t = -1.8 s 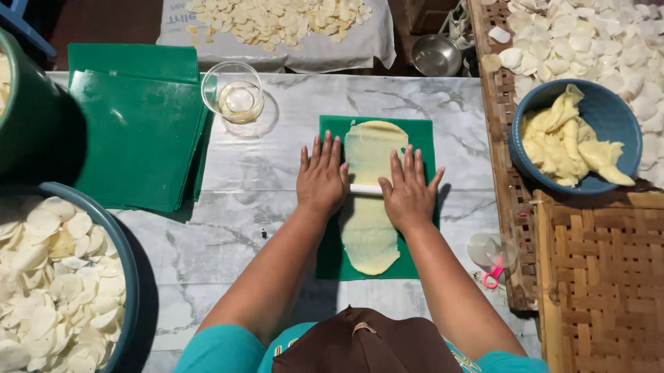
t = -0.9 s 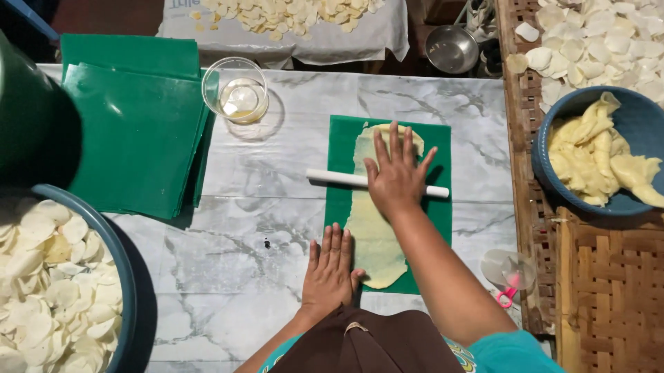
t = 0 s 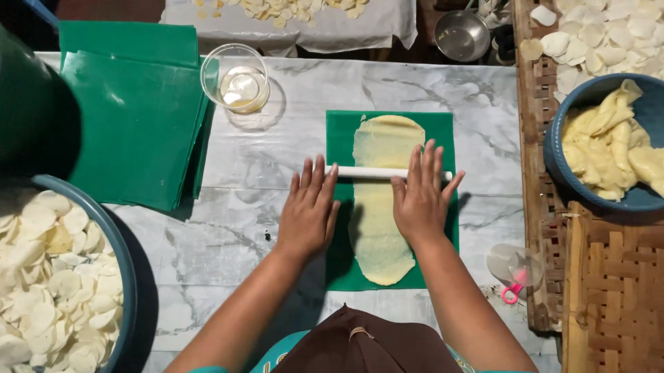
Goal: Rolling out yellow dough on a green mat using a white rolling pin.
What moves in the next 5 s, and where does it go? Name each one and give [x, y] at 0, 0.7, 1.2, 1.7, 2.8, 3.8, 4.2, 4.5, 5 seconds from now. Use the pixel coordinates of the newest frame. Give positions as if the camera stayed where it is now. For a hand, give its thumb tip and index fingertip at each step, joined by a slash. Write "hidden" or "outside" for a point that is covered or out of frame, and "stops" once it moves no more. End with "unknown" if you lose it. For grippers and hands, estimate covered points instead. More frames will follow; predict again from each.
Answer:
white rolling pin: [386, 173] [376, 137] [377, 118] [381, 105] [376, 222] [381, 266] [381, 302] [383, 265] [381, 235]
left hand: [341, 201]/[336, 165] [349, 85]/[341, 50] [348, 86]/[336, 55] [345, 107]/[349, 96] [342, 219]/[335, 185] [357, 233]/[343, 201] [342, 302]/[353, 280] [330, 282]/[336, 269] [336, 259]/[335, 240]
right hand: [393, 177]/[416, 148] [395, 106]/[413, 74] [397, 96]/[415, 72] [416, 120]/[419, 102] [397, 232]/[411, 200] [402, 241]/[412, 213] [403, 310]/[411, 280] [571, 232]/[582, 240] [644, 174]/[650, 155]

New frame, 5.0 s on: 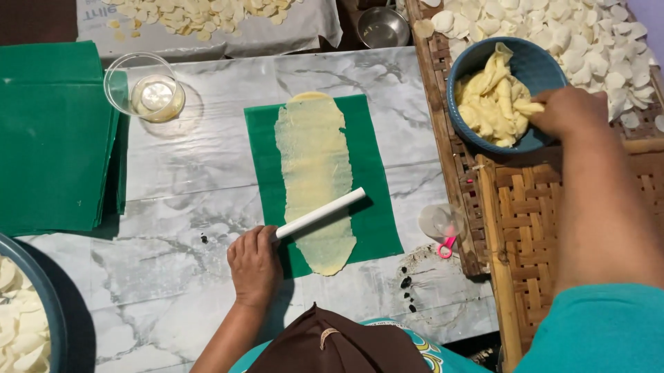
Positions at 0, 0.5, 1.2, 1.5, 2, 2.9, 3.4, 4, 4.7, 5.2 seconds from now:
white rolling pin: [316, 214] [301, 207] [223, 212] [232, 195] [246, 191] [286, 198] [284, 194] [277, 195] [272, 194] [278, 190]
small lump of yellow dough: [532, 107] [553, 67] [276, 194] [266, 194] [270, 201] [276, 191] [275, 190] [274, 193] [270, 202] [276, 200]
left hand: [277, 246]/[272, 227] [266, 245]/[260, 228] [203, 258]/[196, 255] [209, 243]/[200, 233] [215, 233]/[207, 221] [253, 191]/[244, 167] [250, 180]/[236, 155] [243, 206]/[245, 190] [238, 200]/[239, 187] [243, 181]/[235, 162]
right hand: [532, 121]/[535, 104] [579, 72]/[574, 58] [288, 195]/[291, 192] [260, 211]/[277, 180] [291, 201]/[281, 182] [278, 193]/[293, 160] [273, 180]/[293, 147] [302, 201]/[295, 175] [305, 198]/[298, 183] [294, 192]/[305, 165]

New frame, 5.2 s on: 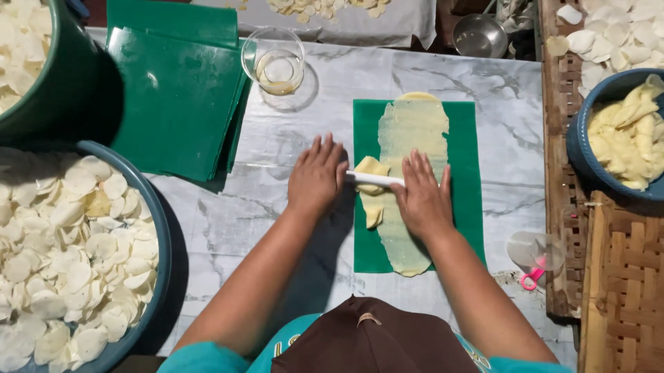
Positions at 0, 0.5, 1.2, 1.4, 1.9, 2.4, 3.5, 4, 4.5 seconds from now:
white rolling pin: [376, 179] [381, 185] [374, 181] [374, 181] [374, 181] [371, 190] [471, 194] [432, 202] [374, 198]
left hand: [347, 164]/[340, 144] [349, 172]/[348, 159] [341, 157]/[336, 128] [336, 154]/[331, 118] [345, 150]/[335, 119] [344, 171]/[335, 142] [377, 276]/[362, 222] [365, 259]/[357, 224] [340, 168]/[332, 137]
right hand: [391, 185]/[405, 160] [414, 194]/[409, 180] [403, 193]/[396, 173] [397, 174]/[403, 158] [391, 161]/[411, 134] [389, 184]/[407, 154] [466, 241]/[480, 231] [449, 246]/[457, 230] [398, 195]/[410, 168]

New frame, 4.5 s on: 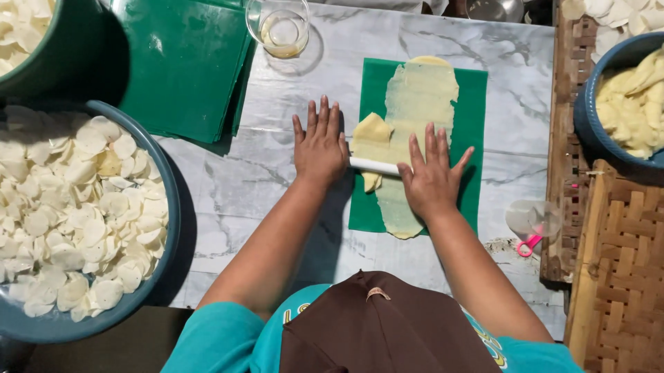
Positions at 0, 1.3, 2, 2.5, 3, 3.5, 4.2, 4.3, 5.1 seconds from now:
white rolling pin: [375, 166] [371, 195] [373, 176] [374, 178] [373, 166] [370, 188] [367, 178] [370, 188] [369, 175]
left hand: [343, 136]/[335, 105] [337, 175]/[333, 146] [346, 147]/[338, 116] [346, 155]/[337, 127] [348, 126]/[334, 98] [342, 154]/[333, 125] [343, 139]/[331, 109] [343, 164]/[334, 134] [347, 174]/[350, 157]
right hand: [399, 164]/[411, 137] [391, 204]/[398, 176] [391, 190]/[393, 163] [401, 187]/[393, 171] [386, 163]/[402, 130] [390, 197]/[388, 180] [381, 163]/[397, 131] [383, 188]/[398, 156] [406, 193]/[403, 168]

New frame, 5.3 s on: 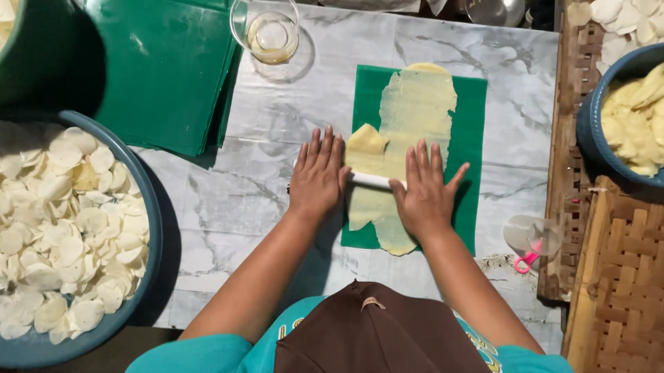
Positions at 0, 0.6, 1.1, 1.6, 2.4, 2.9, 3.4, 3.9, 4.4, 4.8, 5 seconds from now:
white rolling pin: [368, 179] [373, 161] [371, 138] [373, 134] [372, 138] [378, 153] [375, 157] [379, 172] [377, 194] [373, 212] [375, 212]
thin sheet of yellow dough: [410, 150] [410, 150] [411, 161] [414, 162] [396, 163] [400, 168] [397, 168] [399, 158] stops
small lump of yellow dough: [364, 169] [366, 152] [349, 163] [349, 161] [365, 162] [369, 168] [367, 173] [370, 163] [365, 172] stops
left hand: [351, 168]/[339, 136] [365, 184]/[352, 148] [374, 236]/[373, 201] [371, 238]/[370, 203] [340, 109]/[328, 78] [341, 109]/[326, 81] [337, 123]/[324, 88] [340, 124]/[326, 91] [336, 155]/[319, 120] [335, 188]/[322, 152] [338, 168]/[309, 135]
right hand: [390, 180]/[410, 149] [388, 169]/[386, 153] [339, 121]/[350, 91] [344, 116]/[354, 86] [394, 113]/[411, 84] [409, 115]/[429, 86] [406, 129]/[424, 98] [407, 131]/[430, 100] [409, 164]/[428, 134] [405, 195]/[415, 163] [409, 178]/[428, 149]

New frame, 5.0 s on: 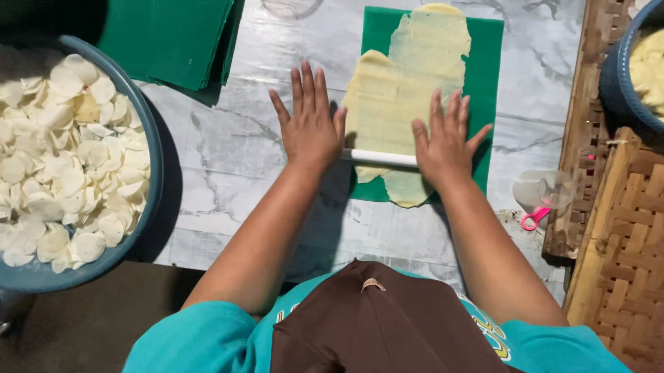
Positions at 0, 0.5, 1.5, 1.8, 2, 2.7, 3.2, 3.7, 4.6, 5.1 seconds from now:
white rolling pin: [380, 157] [376, 180] [385, 125] [384, 84] [382, 71] [385, 43] [380, 24] outside [413, 52] [430, 36]
thin sheet of yellow dough: [405, 107] [402, 108] [405, 106] [397, 105] [394, 99] [395, 101] [393, 100] [401, 102] [409, 98] [405, 97]
left hand: [344, 108]/[315, 70] [338, 153]/[325, 118] [352, 119]/[334, 88] [351, 33]/outside [349, 2]/outside outside [371, 12]/outside outside [389, 6]/outside [383, 3]/outside
right hand: [417, 121]/[438, 93] [407, 161]/[415, 129] [400, 131]/[428, 98] [404, 41]/[428, 7] [412, 10]/outside outside [406, 10]/outside [412, 13]/[417, 0] [438, 19]/outside [417, 27]/outside

